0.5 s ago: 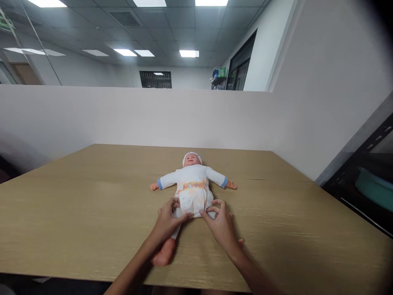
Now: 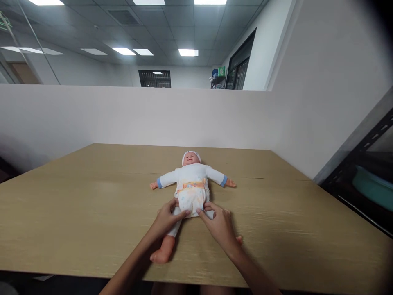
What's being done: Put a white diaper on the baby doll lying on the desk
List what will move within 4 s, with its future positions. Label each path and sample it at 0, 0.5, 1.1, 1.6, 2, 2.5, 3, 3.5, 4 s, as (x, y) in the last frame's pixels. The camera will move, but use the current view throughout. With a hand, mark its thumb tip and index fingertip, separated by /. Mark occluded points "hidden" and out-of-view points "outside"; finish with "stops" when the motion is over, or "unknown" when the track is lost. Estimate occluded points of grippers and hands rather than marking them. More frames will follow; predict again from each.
left hand: (188, 211)/(185, 207) (189, 211)/(189, 207) (182, 195)/(186, 199) unknown
right hand: (199, 209)/(202, 208) (197, 206)/(200, 209) (198, 196)/(197, 201) (200, 196)/(199, 201) (195, 209)/(195, 202) (195, 213)/(194, 202) stops

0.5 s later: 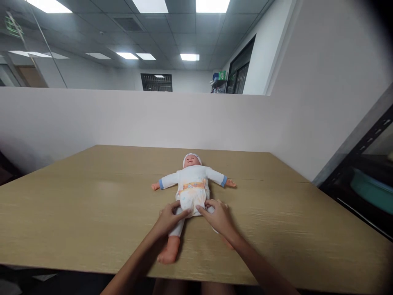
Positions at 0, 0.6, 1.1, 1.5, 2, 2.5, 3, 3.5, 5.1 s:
left hand: (191, 210)/(190, 206) (185, 194)/(187, 199) unknown
right hand: (198, 206)/(201, 209) (199, 196)/(199, 201) (201, 196)/(200, 201) (197, 209)/(197, 202) (196, 213)/(196, 202) (197, 213)/(195, 203) (197, 212)/(196, 202) (197, 212)/(195, 203) (200, 209)/(198, 204)

